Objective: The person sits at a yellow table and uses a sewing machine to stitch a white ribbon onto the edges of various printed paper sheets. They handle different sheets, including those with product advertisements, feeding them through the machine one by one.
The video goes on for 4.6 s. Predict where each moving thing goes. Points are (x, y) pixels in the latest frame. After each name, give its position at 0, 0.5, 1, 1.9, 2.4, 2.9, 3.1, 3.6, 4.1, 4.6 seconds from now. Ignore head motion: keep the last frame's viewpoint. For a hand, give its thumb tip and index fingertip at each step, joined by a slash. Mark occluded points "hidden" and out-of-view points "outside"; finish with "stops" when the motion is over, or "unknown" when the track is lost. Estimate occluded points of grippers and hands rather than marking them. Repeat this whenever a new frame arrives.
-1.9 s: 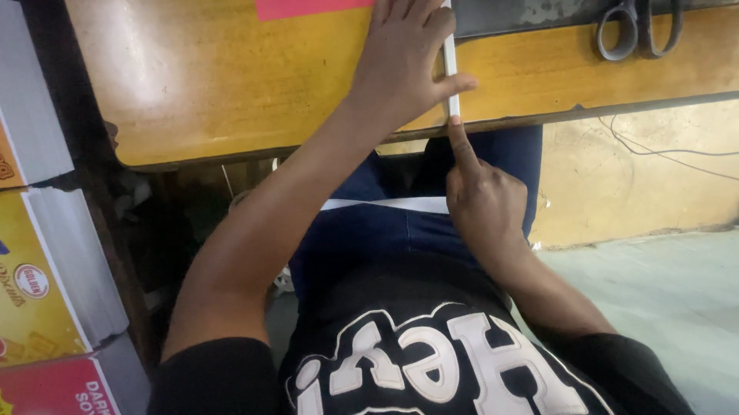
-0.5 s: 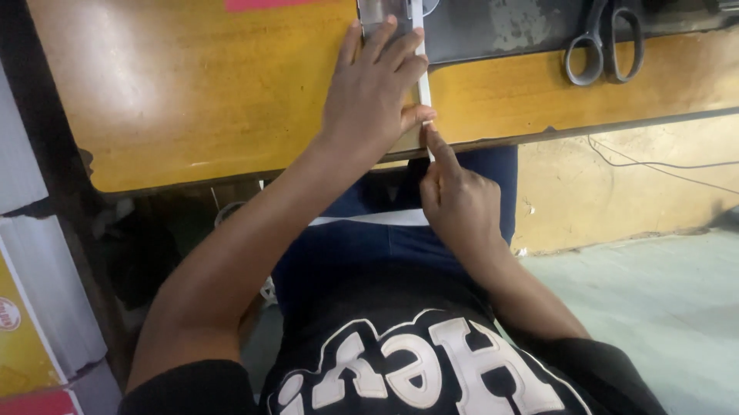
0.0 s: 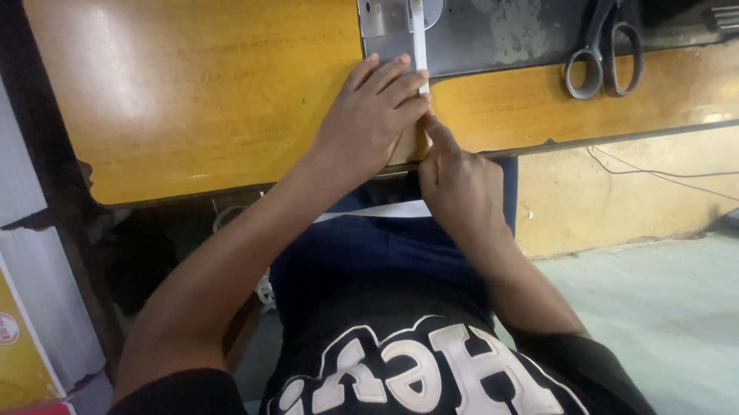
white ribbon: (424, 90) (425, 96) (423, 77) (426, 154) (425, 154) (427, 145) (427, 138) (427, 118) (426, 73) (426, 103)
left hand: (399, 117)/(428, 99) (397, 69)/(423, 56) (403, 45)/(411, 36) (435, 86)/(417, 65) (434, 83)/(416, 67) (433, 122)/(425, 75) (435, 152)/(428, 105) (432, 134)/(430, 92) (432, 86)/(424, 48) (405, 76)/(425, 62)
right hand: (435, 148)/(430, 111) (435, 111)/(425, 70) (429, 94)/(425, 54) (430, 194)/(431, 156) (436, 198)/(434, 155) (435, 206)/(432, 165) (434, 207)/(433, 169) (438, 194)/(433, 150) (439, 149)/(433, 103) (436, 122)/(430, 77)

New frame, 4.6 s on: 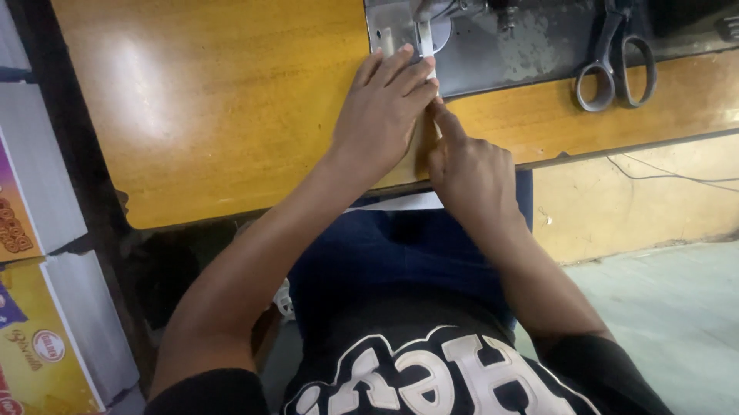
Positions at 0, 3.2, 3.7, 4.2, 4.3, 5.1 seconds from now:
white ribbon: (436, 124) (450, 113) (442, 132) (424, 161) (433, 164) (434, 154)
left hand: (415, 101)/(435, 87) outside (425, 93)/(411, 96) (423, 236)/(407, 228) (442, 252)/(428, 254) (433, 111)/(445, 77)

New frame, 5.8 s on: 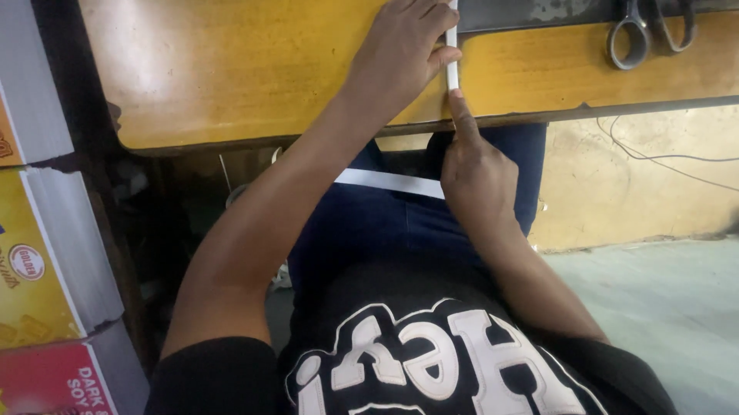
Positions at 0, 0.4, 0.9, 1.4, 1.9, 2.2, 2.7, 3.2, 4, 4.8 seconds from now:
white ribbon: (453, 81) (457, 89) (457, 88) (456, 64) (457, 64) (465, 72) (464, 51) (461, 72) (461, 75) (471, 65)
left hand: (459, 51)/(453, 26) (461, 95)/(461, 55) (460, 102)/(458, 68) (457, 72)/(456, 38) (456, 45)/(455, 13) (463, 33)/(458, 1) (468, 58)/(462, 29) (465, 53)/(461, 18) (463, 39)/(461, 8) unknown
right hand: (462, 142)/(458, 94) (465, 163)/(463, 116) (470, 160)/(462, 114) (466, 134)/(462, 88) (468, 110)/(464, 66) (469, 129)/(468, 84) (467, 127)/(465, 81) (469, 119)/(466, 74) (464, 137)/(465, 92) (466, 140)/(475, 103)

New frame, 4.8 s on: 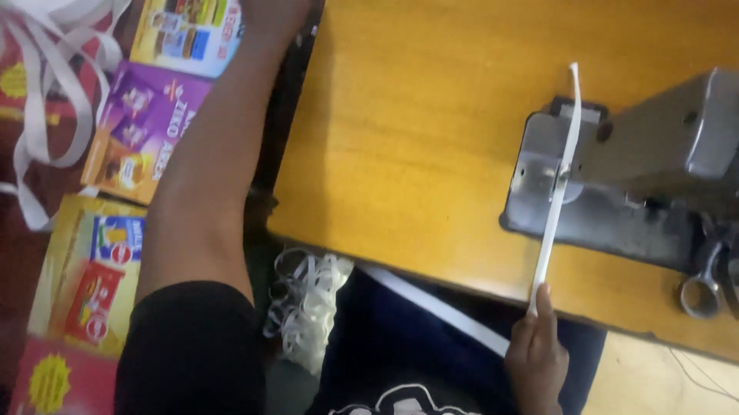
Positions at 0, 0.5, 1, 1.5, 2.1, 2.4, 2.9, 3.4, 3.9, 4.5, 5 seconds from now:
white ribbon: (545, 254) (545, 250) (535, 280) (542, 287) (537, 281) (533, 284) (535, 270) (534, 268) (529, 303) (526, 295) (526, 297)
red Kenylon tomato paste sheet: hidden hidden (437, 167) (469, 254) (462, 244) (463, 244) (459, 241) (465, 221) stops
right hand: (529, 318)/(544, 289) (531, 318)/(540, 291) (528, 320)/(539, 288) (560, 337)/(546, 293) (524, 328)/(538, 297) (519, 326)/(534, 297) (522, 327)/(532, 297) (528, 310)/(537, 279) (528, 321)/(539, 288) (518, 340)/(530, 303) (519, 347)/(527, 307)

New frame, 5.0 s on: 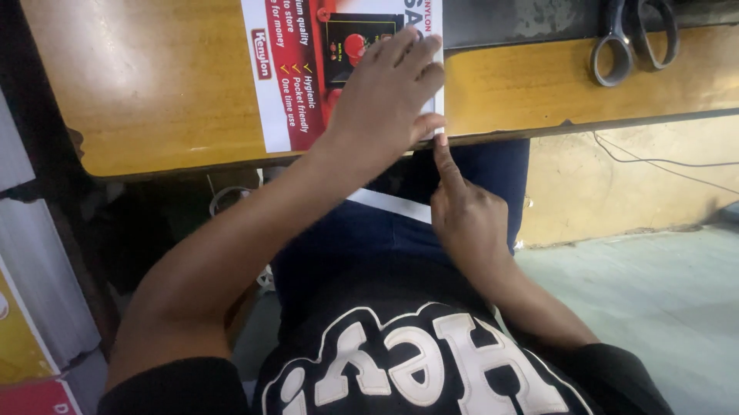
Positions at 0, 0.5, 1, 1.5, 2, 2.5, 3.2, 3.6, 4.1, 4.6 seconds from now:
white ribbon: (440, 129) (440, 108) (442, 65) (441, 60) (436, 30) (439, 14) (442, 101) (441, 98) (444, 115) (441, 112)
red Kenylon tomato paste sheet: (344, 55) (345, 29) outside outside outside outside outside stops
left hand: (443, 118)/(438, 70) (439, 100)/(435, 45) (412, 80)/(437, 60) (408, 29)/(427, 15) outside outside (450, 29)/(439, 28) (453, 58)/(439, 36) (456, 65)/(451, 40) (446, 80)/(436, 61)
right hand: (448, 188)/(443, 140) (450, 165)/(442, 115) (447, 119)/(444, 69) (446, 81)/(437, 28) (444, 48)/(437, 5) (444, 25)/outside (450, 158)/(450, 113) (448, 163)/(447, 116) (456, 183)/(450, 131) (448, 182)/(444, 134)

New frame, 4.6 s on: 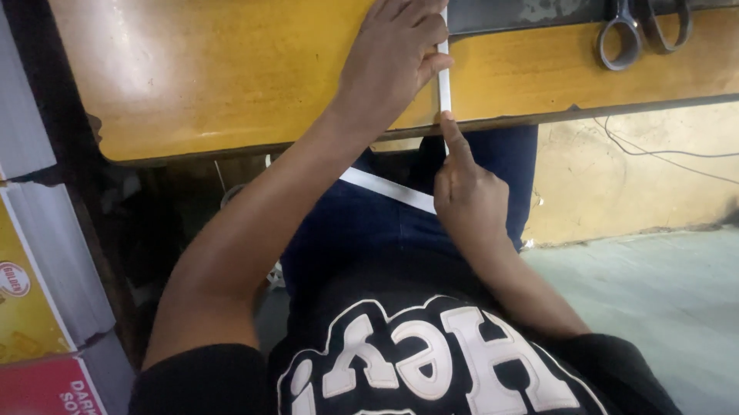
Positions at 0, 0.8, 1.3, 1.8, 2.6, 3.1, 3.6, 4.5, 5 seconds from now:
white ribbon: (445, 98) (445, 78) (446, 71) (446, 70) (446, 95) (454, 107) (450, 104) (445, 90) (446, 89)
blue and yellow Zesta sheet: hidden hidden hidden hidden (28, 29) (356, 94) (350, 68) (350, 67) (347, 36)
left hand: (450, 66)/(440, 46) (449, 90)/(444, 52) (451, 80)/(448, 40) outside (330, 61)/(313, 37) (463, 157)/(447, 139) (437, 113)/(438, 87) (446, 99)/(444, 57) (445, 69)/(442, 19)
right hand: (452, 168)/(448, 120) (455, 160)/(451, 114) (449, 153)/(450, 107) (450, 154)/(446, 109) (458, 155)/(454, 111) (462, 147)/(455, 103) (458, 152)/(458, 114) (450, 167)/(450, 123) (450, 150)/(453, 104)

